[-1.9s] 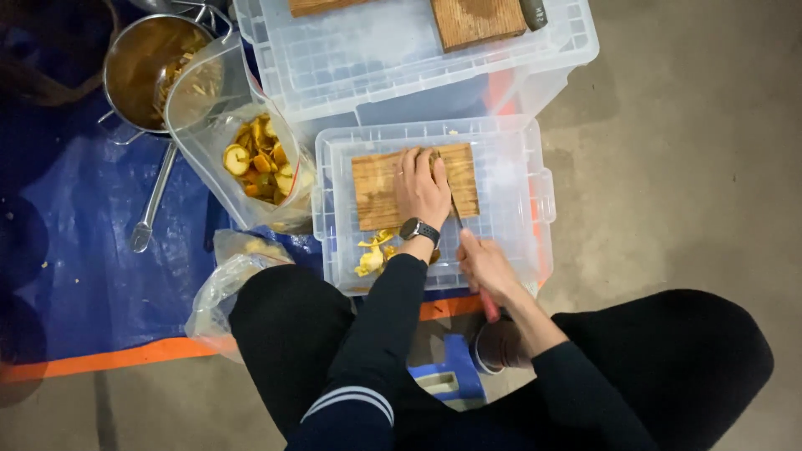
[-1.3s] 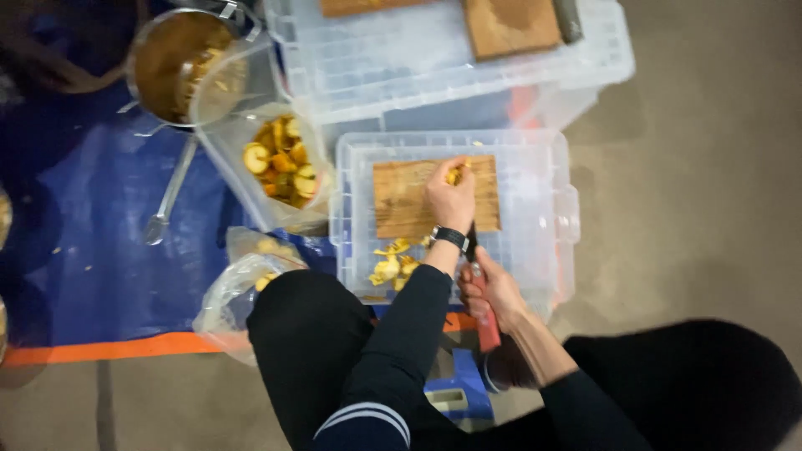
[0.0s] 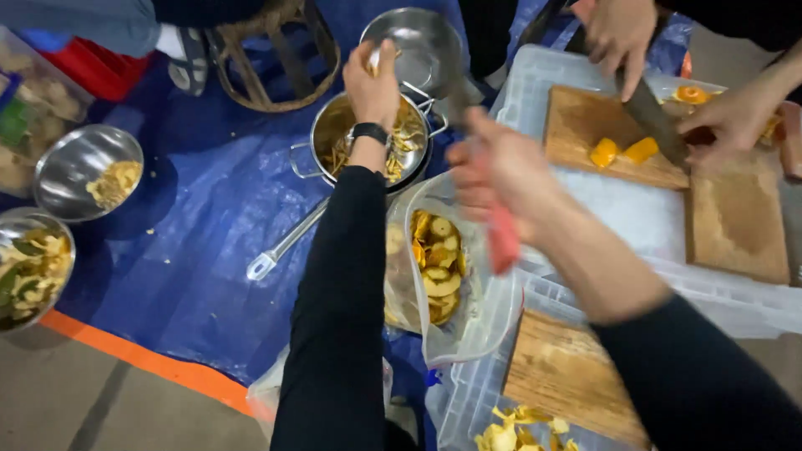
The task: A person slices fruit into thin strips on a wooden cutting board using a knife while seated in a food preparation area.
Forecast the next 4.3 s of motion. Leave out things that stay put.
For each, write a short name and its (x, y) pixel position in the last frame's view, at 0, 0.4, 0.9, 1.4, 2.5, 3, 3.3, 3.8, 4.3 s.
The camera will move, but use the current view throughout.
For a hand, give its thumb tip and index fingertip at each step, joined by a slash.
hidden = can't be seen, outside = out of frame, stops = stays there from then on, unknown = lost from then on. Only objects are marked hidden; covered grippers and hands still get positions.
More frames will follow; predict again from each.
red-handled knife: (480, 150) (591, 336) outside outside outside outside outside outside outside
large curved orange peel: hidden hidden hidden hidden hidden hidden hidden (325, 356) (533, 416)
small orange peel piece: hidden hidden hidden hidden hidden hidden hidden (302, 362) outside
small clear plastic bag: (269, 388) (269, 388) (269, 388) (323, 386) (328, 352) (332, 352) (323, 350) stops
left hand: (377, 46)/(369, 46) (340, 119)/(343, 116) outside/(332, 418) (332, 428)/(346, 407) (354, 333)/(347, 316) (352, 319)/(336, 309) (347, 339)/(333, 340) (313, 378)/(315, 366) outside

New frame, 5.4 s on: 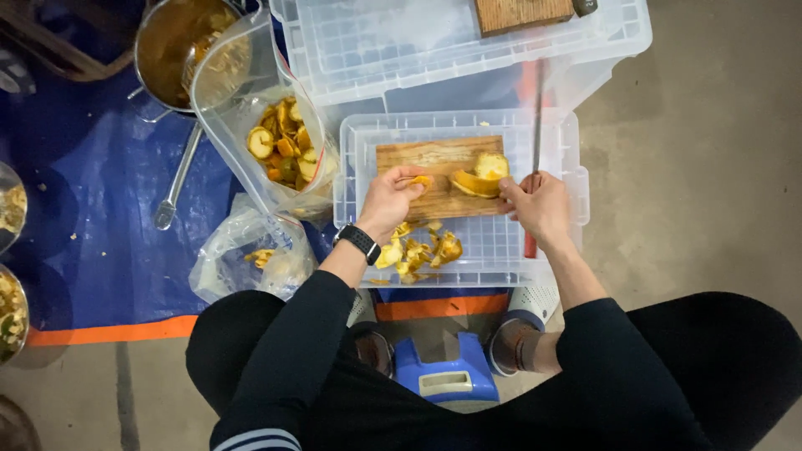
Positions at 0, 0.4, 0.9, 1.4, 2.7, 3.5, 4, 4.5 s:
red-handled knife: (536, 163) (462, 225) (443, 250) (446, 250) (441, 256) (461, 252) (492, 243) (490, 246)
small orange peel piece: (420, 182) (416, 186) (420, 185) (421, 182) (410, 178) (420, 171) (427, 169) (426, 167)
left hand: (423, 188)/(423, 170) (414, 187)/(403, 184) (412, 186)/(407, 186) (411, 185)/(408, 186) (408, 187)/(407, 187) (417, 185)/(418, 185) (427, 183)/(414, 166) (411, 177)/(404, 181)
right hand: (500, 184)/(521, 193) (460, 238)/(463, 266) (445, 260)/(445, 288) (447, 260)/(449, 289) (443, 258)/(446, 293) (469, 254)/(464, 286) (495, 249)/(485, 279) (494, 248)/(485, 279)

